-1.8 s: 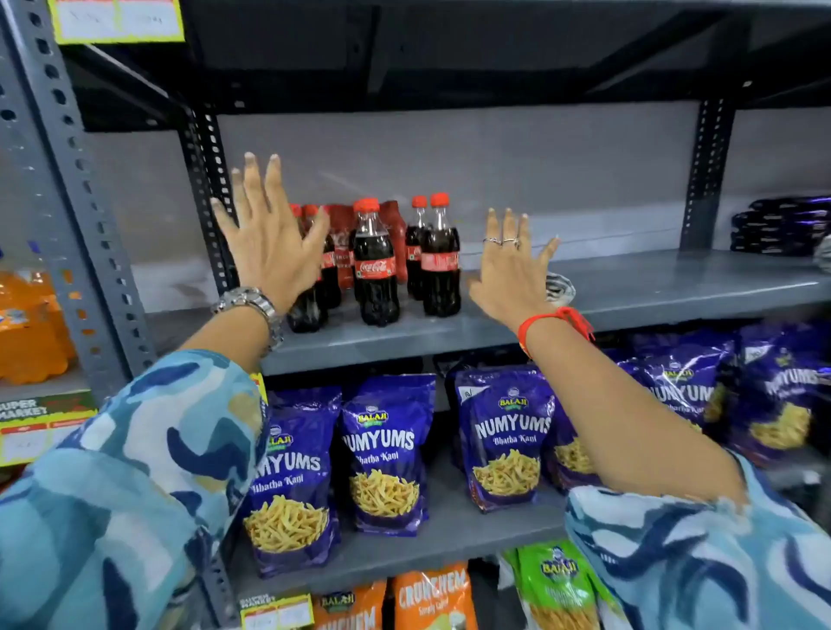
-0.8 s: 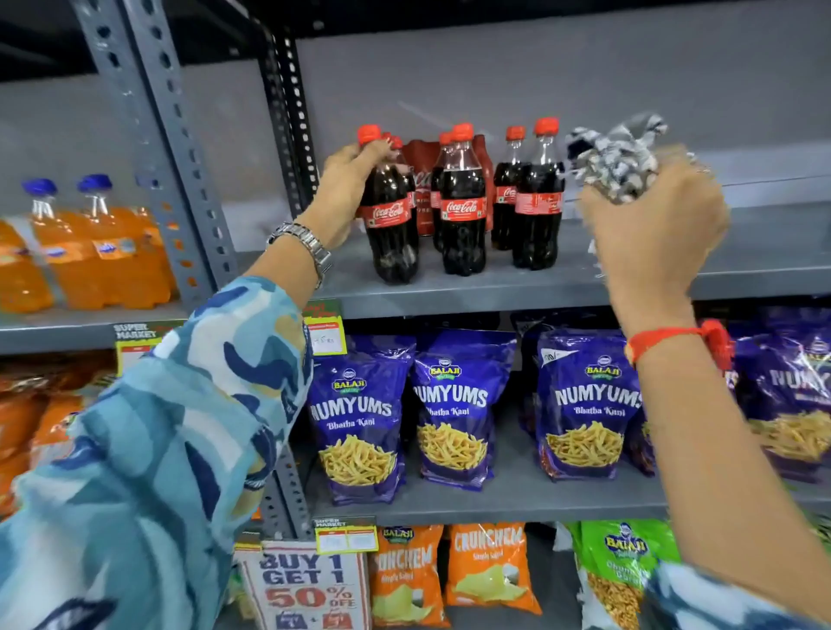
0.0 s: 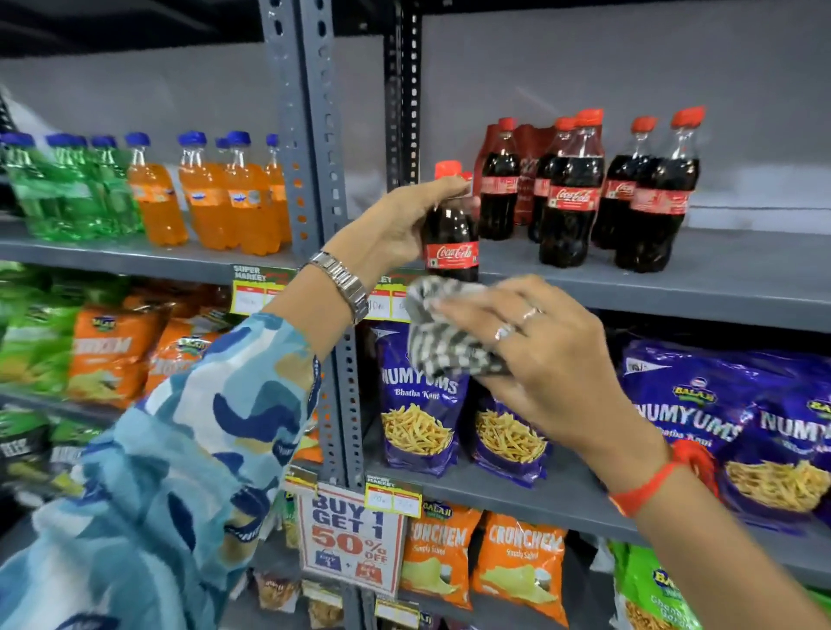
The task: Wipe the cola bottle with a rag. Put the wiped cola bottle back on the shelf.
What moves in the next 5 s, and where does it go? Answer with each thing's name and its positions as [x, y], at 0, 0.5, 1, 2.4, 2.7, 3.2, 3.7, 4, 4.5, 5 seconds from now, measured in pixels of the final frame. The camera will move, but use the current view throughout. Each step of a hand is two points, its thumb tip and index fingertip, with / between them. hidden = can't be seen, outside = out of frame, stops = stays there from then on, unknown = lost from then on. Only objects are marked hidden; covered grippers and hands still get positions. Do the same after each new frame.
small cola bottle with red cap: [451, 247] [451, 267] [458, 278] [498, 312] [512, 318] [491, 313] [484, 300] [486, 281] [486, 255] [503, 173]
black and white checkered rag: [449, 330] [424, 339] [460, 339] [490, 465] [487, 411] [467, 443] [471, 378] [474, 398] [479, 386] [506, 320]
left hand: [471, 189]/[474, 197] [484, 208]/[461, 212] [473, 218]/[486, 226] [521, 239]/[533, 251] [545, 252]/[539, 249] [530, 249]/[510, 242] [532, 238]/[501, 229] [522, 223]/[511, 218] [520, 186]/[511, 182] [535, 91]/[541, 92]
right hand: [470, 354]/[446, 294] [463, 357]/[440, 338] [500, 358]/[463, 305] [537, 484]/[486, 425] [531, 448]/[510, 400] [512, 464]/[486, 429] [508, 405]/[491, 361] [493, 400]/[465, 351] [506, 397]/[468, 346] [537, 352]/[496, 293]

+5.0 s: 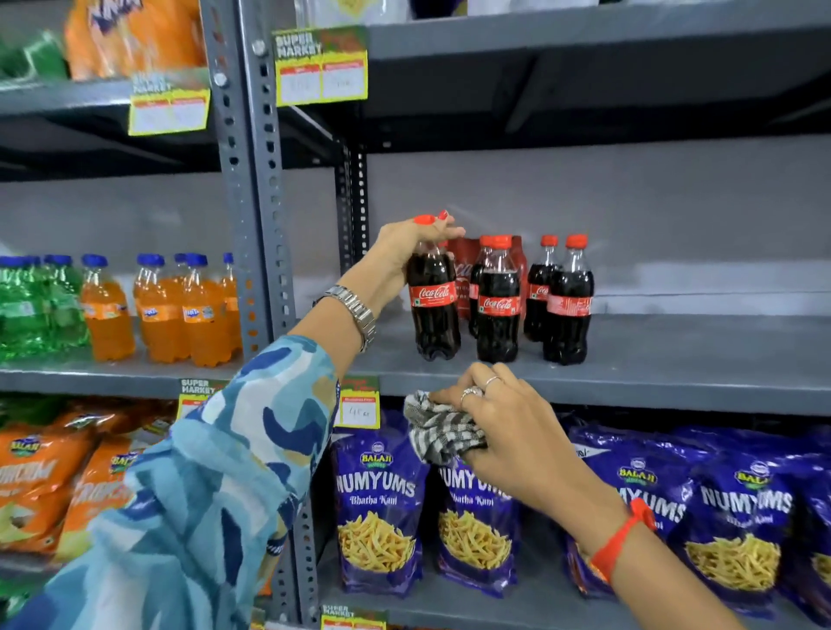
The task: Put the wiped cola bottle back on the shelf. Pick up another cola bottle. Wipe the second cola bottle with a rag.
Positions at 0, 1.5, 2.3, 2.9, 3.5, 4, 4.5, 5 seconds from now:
small cola bottle with red cap: [499, 303] [499, 304] [431, 386] [429, 396] [423, 405] [422, 406] [438, 354] [481, 293]
black and white checkered rag: [441, 427] [521, 404] [431, 477] [426, 419] [429, 537] [433, 555] [430, 528] [484, 380]
left hand: [452, 227]/[457, 227] [525, 252]/[525, 254] [454, 325]/[451, 320] [450, 337]/[446, 329] [435, 328]/[459, 320] [428, 327]/[451, 322] [443, 277]/[460, 272] [504, 241]/[494, 225]
right hand: [477, 453]/[435, 397] [538, 430]/[524, 373] [469, 493]/[432, 442] [458, 437]/[427, 396] [476, 553]/[424, 503] [471, 566]/[423, 514] [481, 540]/[420, 494] [524, 398]/[481, 353]

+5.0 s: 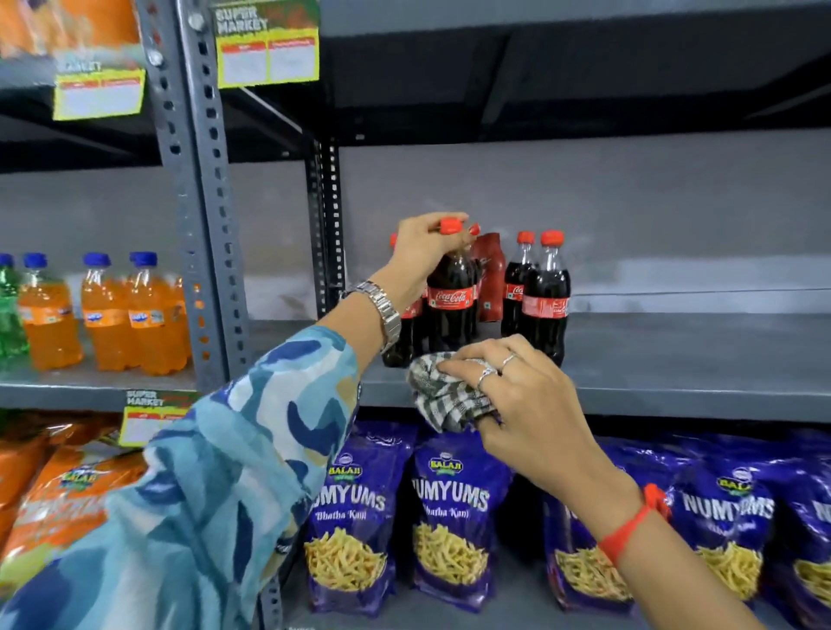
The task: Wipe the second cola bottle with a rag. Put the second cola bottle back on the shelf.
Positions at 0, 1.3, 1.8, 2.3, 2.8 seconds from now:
small cola bottle with red cap: [451, 295] [472, 302] stops
black and white checkered rag: [448, 391] [458, 398] [551, 395] [616, 328] [605, 342]
left hand: [474, 239]/[465, 222] [499, 244]/[466, 216] [461, 319]/[437, 256] [454, 301]/[424, 229] [448, 297]/[416, 223]
right hand: [492, 411]/[445, 362] [502, 419]/[459, 372] [589, 424]/[557, 371] [653, 342]/[624, 303] [630, 351]/[613, 307]

